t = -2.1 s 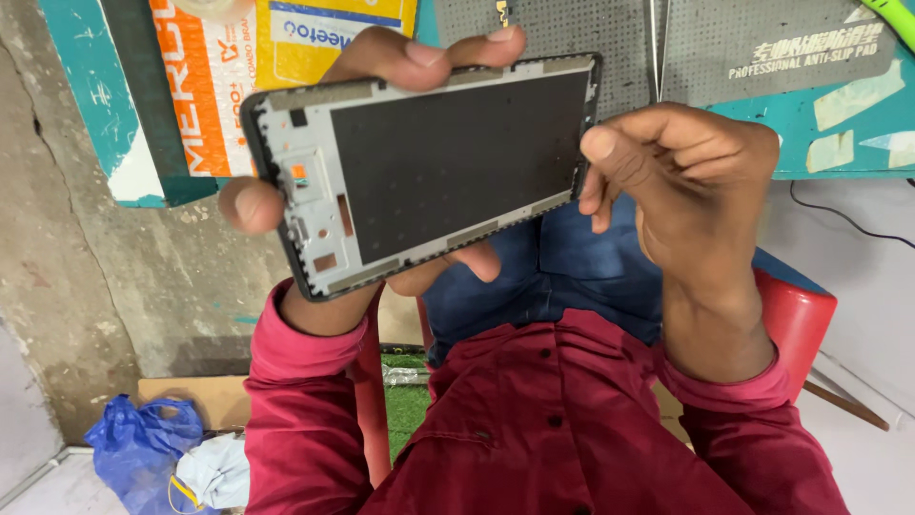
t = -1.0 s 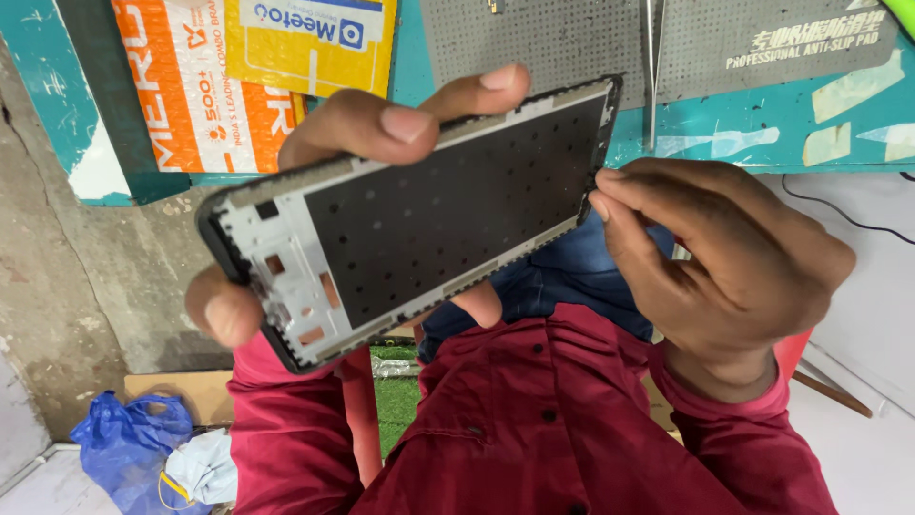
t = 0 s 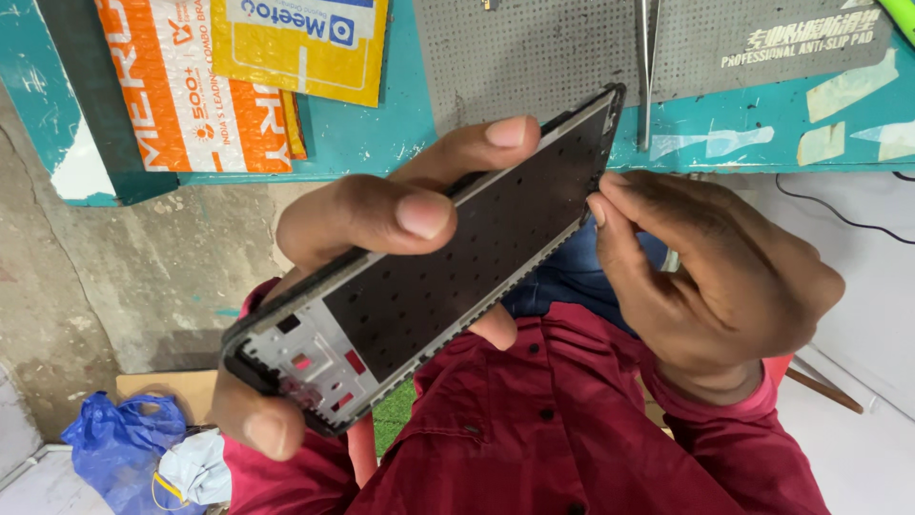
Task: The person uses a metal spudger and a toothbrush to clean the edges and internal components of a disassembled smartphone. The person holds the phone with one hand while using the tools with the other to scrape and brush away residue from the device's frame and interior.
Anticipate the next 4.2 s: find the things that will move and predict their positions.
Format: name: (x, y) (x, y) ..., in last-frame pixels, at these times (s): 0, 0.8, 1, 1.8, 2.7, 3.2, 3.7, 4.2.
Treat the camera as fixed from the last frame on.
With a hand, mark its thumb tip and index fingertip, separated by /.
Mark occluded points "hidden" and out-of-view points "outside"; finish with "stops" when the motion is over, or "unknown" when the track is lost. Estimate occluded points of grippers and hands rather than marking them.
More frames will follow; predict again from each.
disassembled smartphone frame: (440, 265) (473, 301) (464, 262) (303, 57) outside outside outside outside
green and black toothbrush: (901, 13) (901, 13) (901, 13) hidden (548, 131) (590, 117) (641, 106) (562, 115)
left hand: (272, 421)/(425, 226) (351, 458)/(499, 262) (322, 421)/(465, 228) (247, 153)/outside outside outside outside outside
right hand: (596, 182)/(625, 175) (591, 168)/(628, 175) (585, 223)/(611, 223) outside (495, 145)/(465, 145) (510, 113)/(502, 101) (527, 91)/(495, 91) (501, 104)/(475, 98)

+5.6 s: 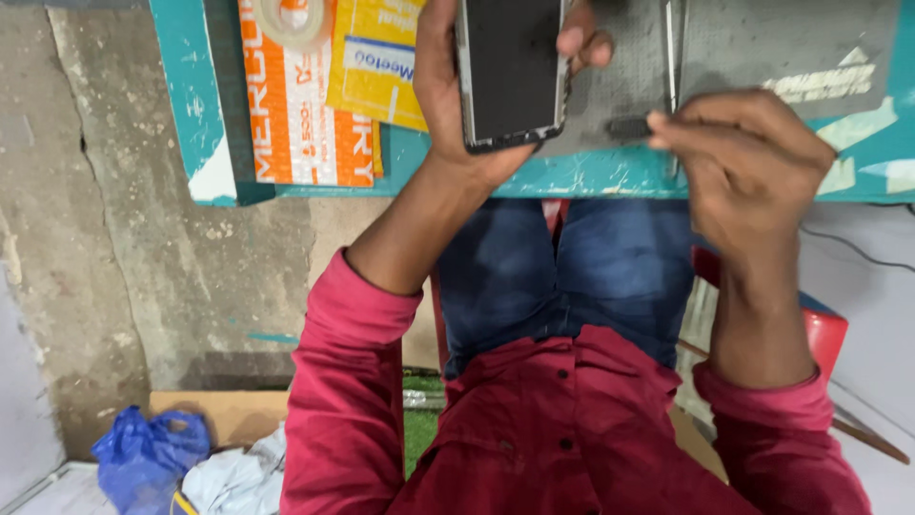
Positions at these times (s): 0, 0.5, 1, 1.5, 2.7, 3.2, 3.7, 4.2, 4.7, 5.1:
disassembled smartphone frame: (512, 43) (520, 46) (509, 48) (512, 54) (507, 69) (512, 64) (507, 72) (510, 70) (515, 76) (508, 78)
green and black toothbrush: (715, 130) (709, 123) (612, 143) (614, 149) (610, 163) (666, 157) (609, 166) (628, 171) (619, 158) (599, 172)
left hand: outside/(549, 23) outside/(550, 28) outside/(532, 34) outside/(528, 43) (432, 17)/(539, 59) (440, 20)/(547, 59) (433, 25)/(539, 63) (439, 27)/(547, 58) (454, 35)/(560, 74) (435, 35)/(537, 79)
right hand: (666, 125)/(650, 124) (643, 127)/(628, 124) (558, 139)/(540, 140) (564, 146)/(543, 146) (543, 154)/(533, 151) (612, 157)/(611, 149) (558, 164)/(555, 163) (572, 186)/(573, 183) (555, 170)/(557, 163) (549, 176)/(547, 171)

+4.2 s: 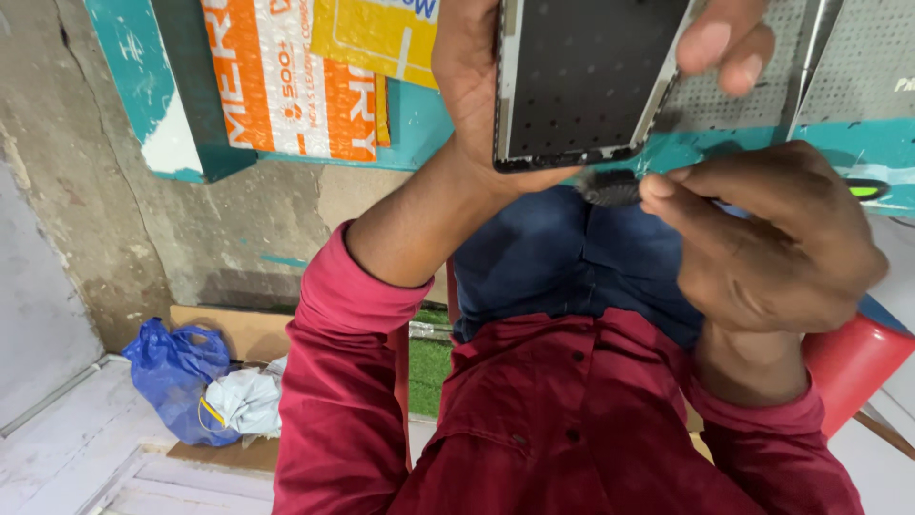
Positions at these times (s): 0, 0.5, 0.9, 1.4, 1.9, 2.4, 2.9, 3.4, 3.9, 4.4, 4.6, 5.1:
disassembled smartphone frame: (592, 43) (596, 46) (584, 50) (583, 54) (580, 53) (584, 53) (594, 44) (571, 41) (580, 44) (575, 44) (608, 48) (601, 44)
green and black toothbrush: (729, 190) (720, 169) (684, 194) (724, 183) (647, 192) hidden hidden hidden hidden hidden hidden hidden
left hand: outside/(660, 37) outside/(671, 56) outside/(634, 63) outside/(639, 44) outside/(616, 52) outside/(620, 61) outside/(679, 35) (477, 8)/(665, 29) (454, 3)/(639, 21) outside/(660, 34) outside/(668, 27) outside/(667, 52)
right hand: (642, 193)/(646, 196) (623, 170)/(629, 168) (615, 185)/(615, 183) (648, 161)/(648, 157) (582, 176)/(575, 171) outside/(908, 56) (582, 163)/(624, 141) (576, 148)/(593, 147) (593, 155)/(633, 142) (585, 138)/(593, 152) (598, 138)/(612, 155) (592, 182)/(628, 179)

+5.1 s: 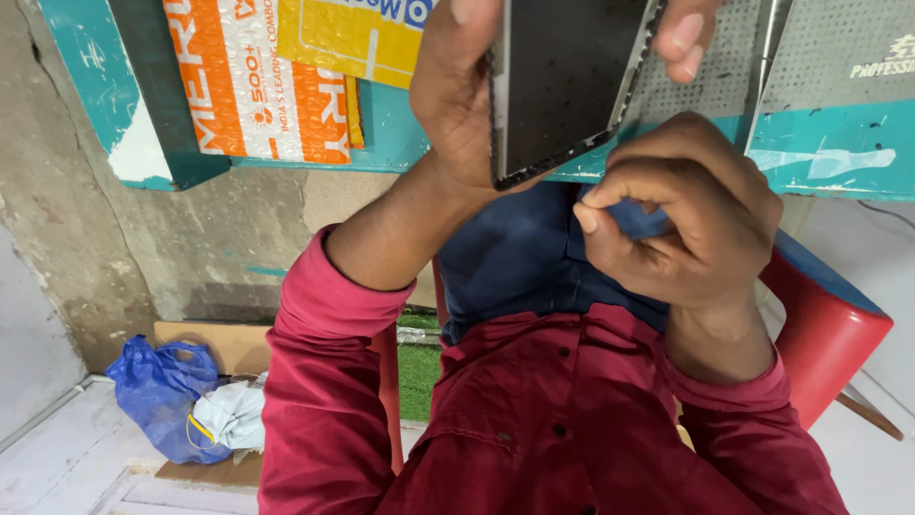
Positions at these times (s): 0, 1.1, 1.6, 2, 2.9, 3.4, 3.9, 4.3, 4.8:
disassembled smartphone frame: (572, 50) (555, 43) (555, 48) (558, 45) (547, 31) (539, 34) (556, 6) outside outside
green and black toothbrush: hidden hidden outside outside hidden hidden hidden (750, 166) (648, 155)
metal tweezers: (769, 43) (769, 43) (769, 43) (769, 43) (876, 88) outside stops
left hand: outside/(637, 57) outside/(608, 38) outside/(607, 46) outside/(605, 47) outside/(604, 24) outside/(603, 45) outside outside outside
right hand: (572, 184)/(606, 181) (662, 133)/(696, 110) (709, 127)/(718, 73) (736, 172)/(718, 119) outside/(894, 72) outside outside (704, 158)/(719, 141) (561, 166)/(564, 163)

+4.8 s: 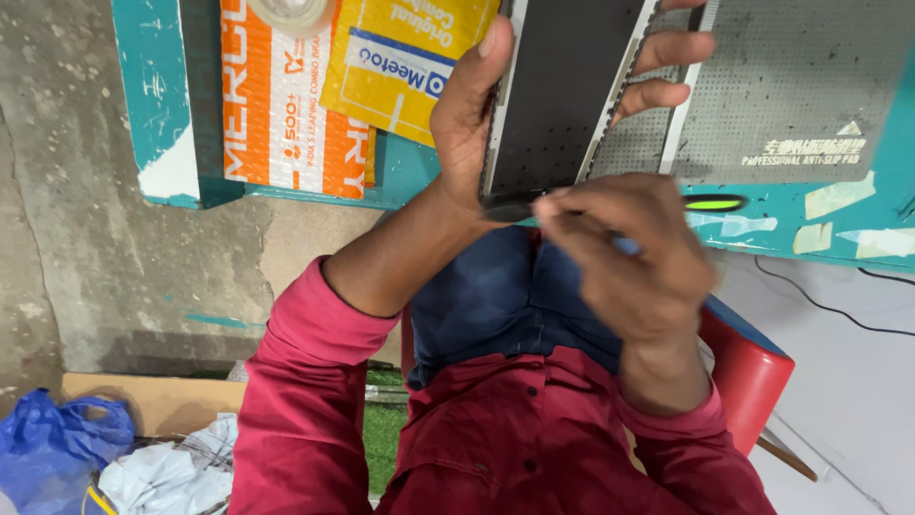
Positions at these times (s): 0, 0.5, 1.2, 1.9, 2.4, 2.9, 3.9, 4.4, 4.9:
disassembled smartphone frame: (566, 69) (582, 59) (647, 60) (596, 140) (551, 142) (550, 138) (566, 122) stops
green and black toothbrush: (615, 207) (790, 173) outside outside hidden hidden hidden hidden hidden
metal tweezers: (691, 74) (691, 74) (691, 74) (691, 74) (691, 74) (691, 29) outside outside outside
left hand: (490, 16)/(639, 7) (510, 23)/outside (593, 64)/(682, 12) (562, 291)/(651, 31) (549, 281)/(588, 93) (550, 279)/(578, 97) (569, 260)/(605, 91) stops
right hand: (547, 215)/(551, 212) (757, 165)/(751, 150) (607, 181)/(618, 138) (555, 230)/(541, 248) (720, 80)/(682, 51) (685, 38)/(679, 29) outside outside (620, 5)/(621, 16)

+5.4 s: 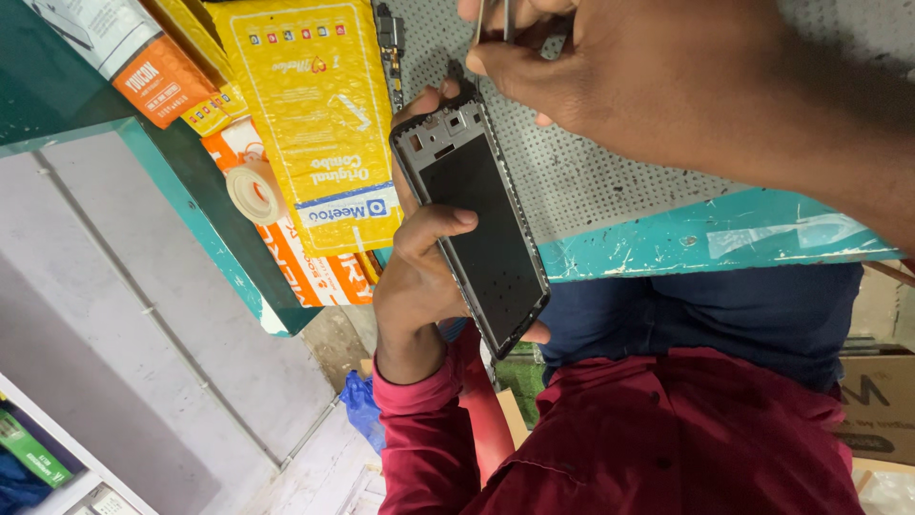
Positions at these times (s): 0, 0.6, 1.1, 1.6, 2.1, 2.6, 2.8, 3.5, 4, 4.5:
metal tweezers: (495, 20) (495, 22) (499, 25) (494, 39) (503, 30) (498, 37) (508, 31) (492, 39) (479, 43) (484, 37)
right hand: (481, 73)/(494, 37) (526, 89)/(486, 59) (516, 88)/(499, 60) (497, 94)/(492, 58) (507, 66)/(514, 72) (498, 64)/(507, 69) (509, 68)/(538, 75) (503, 84)/(515, 64) (505, 92)/(528, 64) (555, 91)/(502, 57)

